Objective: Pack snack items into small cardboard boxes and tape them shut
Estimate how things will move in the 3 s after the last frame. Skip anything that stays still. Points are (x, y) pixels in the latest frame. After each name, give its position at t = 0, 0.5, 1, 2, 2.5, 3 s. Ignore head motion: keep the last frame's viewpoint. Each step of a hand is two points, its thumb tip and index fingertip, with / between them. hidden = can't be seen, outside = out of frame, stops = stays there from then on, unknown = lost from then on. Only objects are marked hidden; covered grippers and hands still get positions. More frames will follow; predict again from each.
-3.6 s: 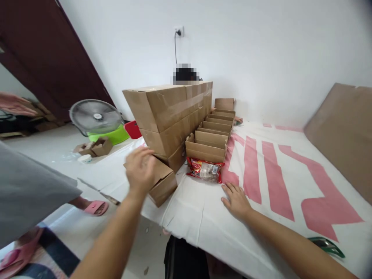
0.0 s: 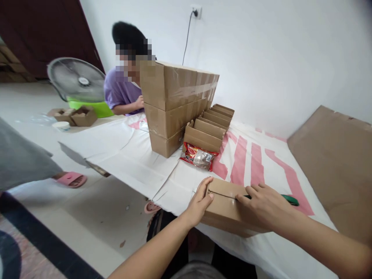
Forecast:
green utility knife: (278, 199) (289, 201) (301, 199) (298, 220) (297, 232) hidden
right hand: (252, 201)/(239, 196) (257, 204)/(251, 203) (267, 202)/(263, 206) (262, 205)/(258, 197) (254, 198)/(248, 197) (256, 198)/(252, 194)

